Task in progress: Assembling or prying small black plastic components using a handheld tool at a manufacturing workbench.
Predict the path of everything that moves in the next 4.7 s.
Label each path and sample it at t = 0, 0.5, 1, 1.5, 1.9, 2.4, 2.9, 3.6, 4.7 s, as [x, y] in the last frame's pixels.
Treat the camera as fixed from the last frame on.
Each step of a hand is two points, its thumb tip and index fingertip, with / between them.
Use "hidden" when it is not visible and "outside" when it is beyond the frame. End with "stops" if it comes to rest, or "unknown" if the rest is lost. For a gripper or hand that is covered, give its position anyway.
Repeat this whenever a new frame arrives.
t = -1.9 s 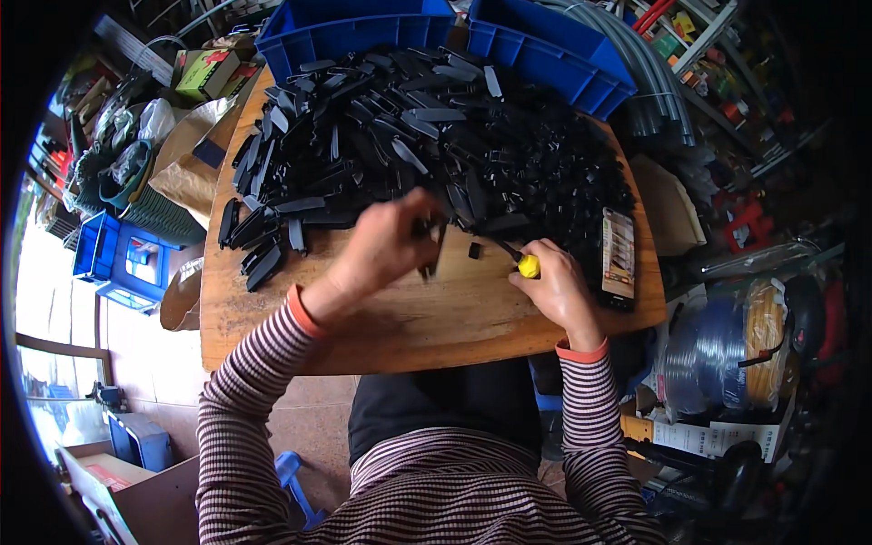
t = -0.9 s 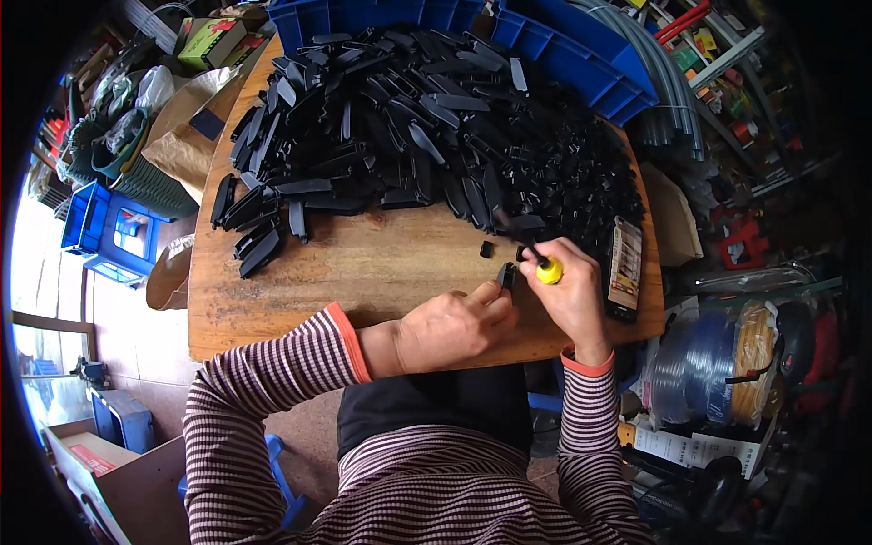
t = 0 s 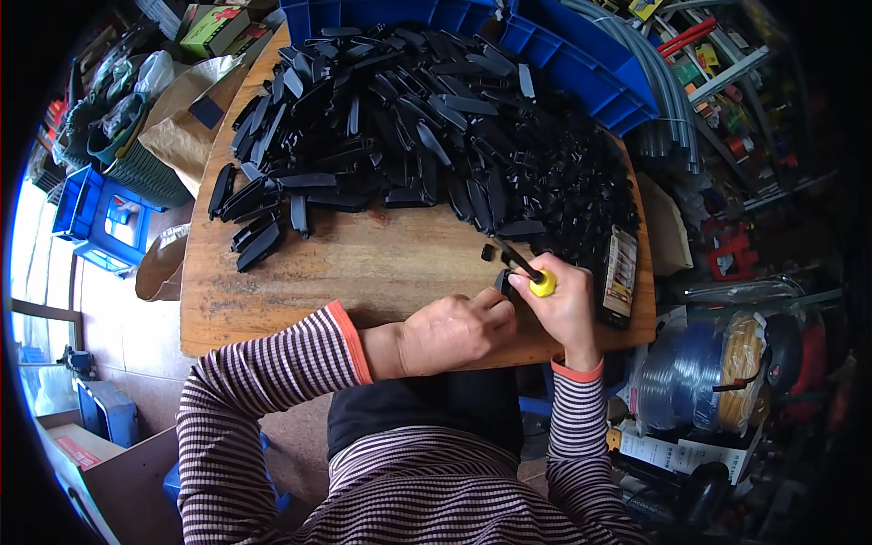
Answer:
yellow-handled screwdriver: [540, 281] [533, 299] [579, 255] [525, 257] [520, 255] [540, 280] [546, 283] [546, 263] [500, 269]
long black plastic part: [406, 198] [406, 198] [406, 198] [406, 198] [417, 210] [430, 224] [438, 240] [420, 215] [478, 262]
left hand: [478, 335]/[505, 320] [477, 336]/[504, 320] [481, 336]/[509, 319] [464, 300]/[496, 287] [402, 203]/[423, 183] [461, 263]/[468, 250] [410, 261]/[423, 243] [404, 246]/[417, 227] [461, 312]/[470, 301]
right hand: [521, 282]/[530, 271] [517, 293]/[519, 280] [590, 234]/[583, 243] [507, 249]/[515, 246] [503, 256]/[515, 248] [533, 286]/[539, 277] [528, 280]/[539, 270] [515, 260]/[534, 253] [492, 262]/[493, 251]

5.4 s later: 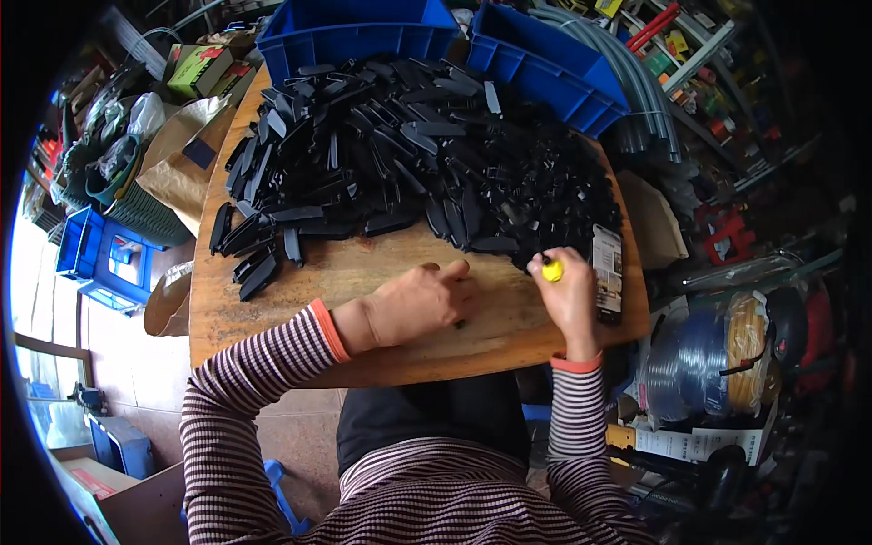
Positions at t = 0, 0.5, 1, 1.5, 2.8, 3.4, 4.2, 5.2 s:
yellow-handled screwdriver: [552, 270] [516, 278] [557, 277] [512, 287] [537, 252] [526, 283] stops
long black plastic part: hidden hidden hidden hidden hidden hidden [425, 258] [483, 300]
left hand: [447, 307]/[476, 297] outside [421, 220]/[433, 200] [458, 331]/[472, 299] [457, 348]/[489, 324] [385, 207]/[408, 185] [397, 264]/[402, 243] [459, 350]/[483, 322]
right hand: [538, 258]/[546, 254] [508, 280]/[517, 268] [536, 276]/[546, 270] [507, 288]/[511, 277] [493, 240]/[499, 254] [521, 283]/[519, 271] [518, 291]/[518, 273] [497, 282]/[509, 272]

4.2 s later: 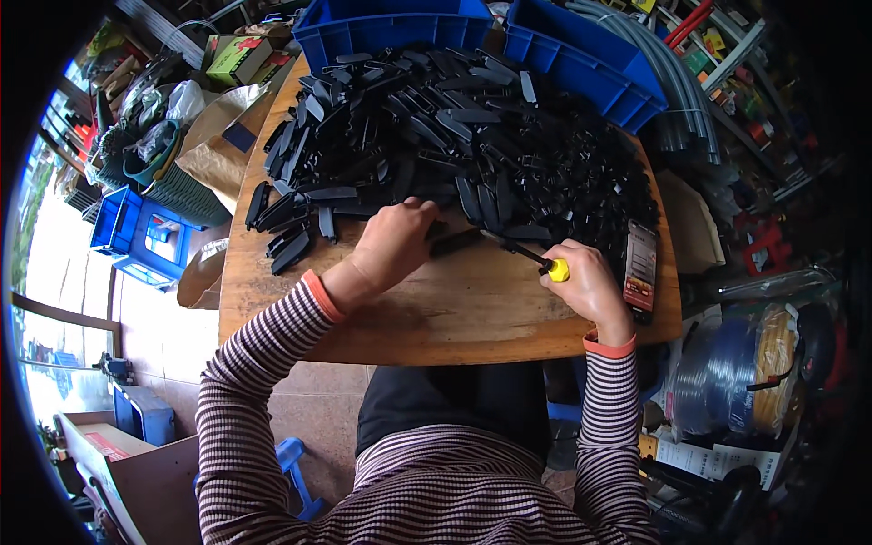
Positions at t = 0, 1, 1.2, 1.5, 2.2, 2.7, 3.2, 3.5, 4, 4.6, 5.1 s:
yellow-handled screwdriver: [556, 268] [550, 269] [547, 264] [533, 247] [497, 275] [524, 260] [501, 267] [516, 271] [627, 230] [561, 255] [555, 272]
long black plastic part: [455, 243] [509, 286] [511, 279] [494, 262] [489, 268] [494, 271] [492, 276] [490, 268] [495, 269] hidden hidden
left hand: [427, 248]/[433, 227] [483, 336]/[508, 309] [492, 329]/[508, 305] [477, 312]/[492, 295] [479, 336]/[484, 320] [482, 333]/[493, 310] [480, 338]/[491, 318] [478, 333]/[490, 312] [481, 327]/[499, 310] [400, 194]/[397, 177] [461, 235]/[486, 222]
right hand: [546, 281]/[548, 263] [525, 270]/[538, 261] [519, 267]/[531, 261] [505, 254]/[516, 250] [505, 264]/[503, 260] [514, 266]/[518, 255] [499, 264]/[505, 255] [505, 272]/[511, 268] [591, 204]/[593, 209] [552, 261]/[557, 249] [557, 278]/[554, 268]

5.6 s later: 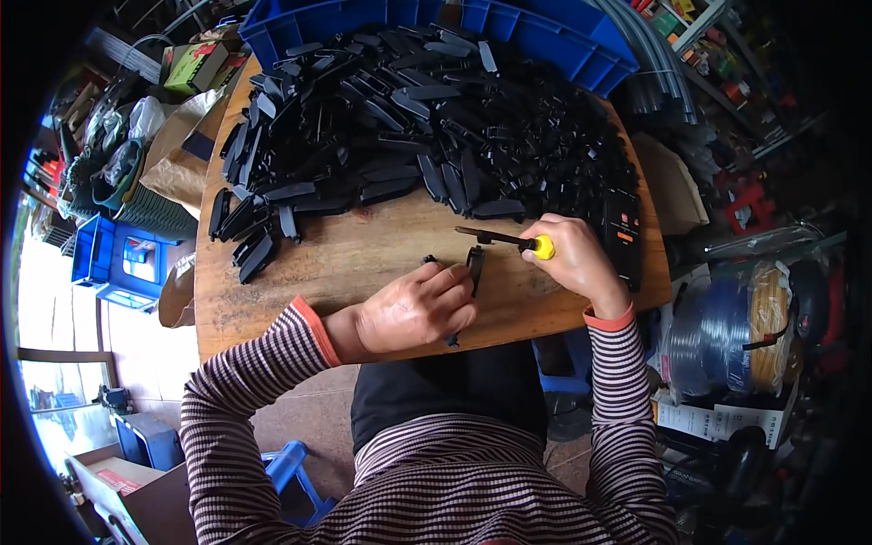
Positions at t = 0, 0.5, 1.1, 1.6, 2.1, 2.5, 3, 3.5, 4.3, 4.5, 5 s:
yellow-handled screwdriver: [541, 247] [531, 263] [531, 260] [514, 254] [494, 269] [498, 256] [611, 212] [546, 237] [561, 222] [557, 227] [541, 232]
long black plastic part: [473, 268] [461, 270] [464, 268] [466, 266] [463, 262] [462, 259] [469, 256] outside hidden hidden hidden
long black plastic part: hidden hidden hidden hidden hidden hidden hidden hidden hidden [466, 247] [472, 266]
left hand: [448, 319]/[462, 304] [452, 332]/[474, 298] [429, 291]/[440, 264] [460, 324]/[469, 302] [460, 328]/[464, 306] [455, 331]/[463, 308] [465, 317]/[479, 295] outside [440, 253]/[458, 226] [451, 293]/[474, 266] [453, 325]/[485, 291]
right hand: [527, 252]/[529, 236] [501, 258]/[507, 248] [503, 254]/[510, 244] [492, 252]/[495, 240] [480, 255]/[477, 248] [480, 254]/[480, 241] [575, 189]/[577, 198] [540, 234]/[547, 218] [545, 219]/[551, 210] [541, 227]/[546, 216] [530, 232]/[538, 219]

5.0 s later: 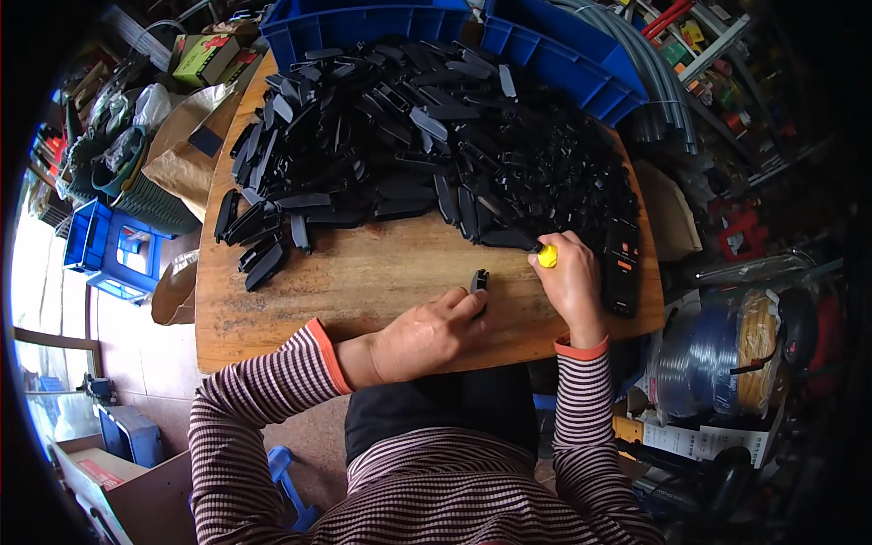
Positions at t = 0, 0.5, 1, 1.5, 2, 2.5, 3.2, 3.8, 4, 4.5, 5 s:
yellow-handled screwdriver: [545, 255] [504, 299] [538, 292] [502, 303] [566, 244] [569, 268] [576, 269] [498, 275] [481, 279] [516, 227] [557, 269]
long black plastic part: hidden hidden hidden hidden hidden hidden hidden [466, 280] [468, 281] [470, 279] [443, 239]
left hand: [457, 342]/[490, 311] [463, 347]/[490, 317] [470, 337]/[497, 301] [464, 346]/[484, 320] [466, 352]/[492, 322] [464, 292]/[484, 274] [385, 233]/[399, 216] [454, 332]/[472, 303] [455, 342]/[477, 309] [455, 343]/[479, 310] [424, 242]/[441, 226]
right hand: [534, 254]/[543, 242] [505, 296]/[506, 281] [508, 295]/[511, 281] [494, 287]/[492, 278] [517, 227]/[523, 228] [556, 259]/[564, 252] [558, 265]/[566, 255] [486, 275]/[487, 261] [481, 275]/[480, 263] [505, 214]/[513, 221] [542, 267]/[549, 258]

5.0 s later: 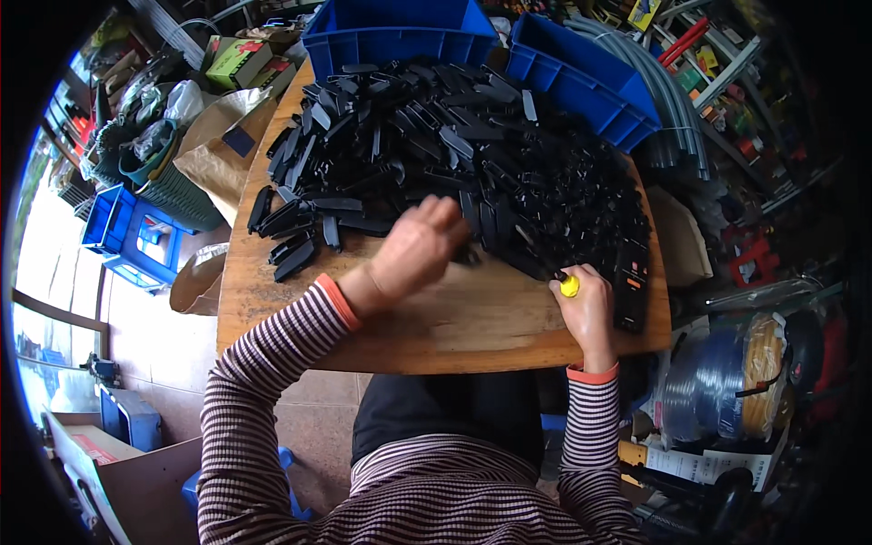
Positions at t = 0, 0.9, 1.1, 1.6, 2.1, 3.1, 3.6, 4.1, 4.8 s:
yellow-handled screwdriver: [568, 285] [560, 289] [561, 287] [562, 295] [537, 288] [626, 265] [582, 319] [572, 321] [526, 290]
long black plastic part: hidden hidden hidden [459, 242] [507, 293] [508, 293] [457, 0] hidden hidden
left hand: [446, 252]/[462, 238] [441, 262]/[461, 249] [435, 243]/[453, 225] [461, 291]/[476, 273] [497, 353]/[510, 335] [497, 345]/[516, 328] [437, 32]/outside [431, 191]/[446, 177] [466, 340]/[501, 326]
right hand: [554, 283]/[562, 274] [551, 292]/[558, 279] [553, 287]/[557, 274] [545, 292]/[555, 283] [520, 283]/[525, 273] [591, 239]/[591, 239] [568, 319]/[575, 305] [573, 324]/[572, 311] [507, 288]/[508, 278]

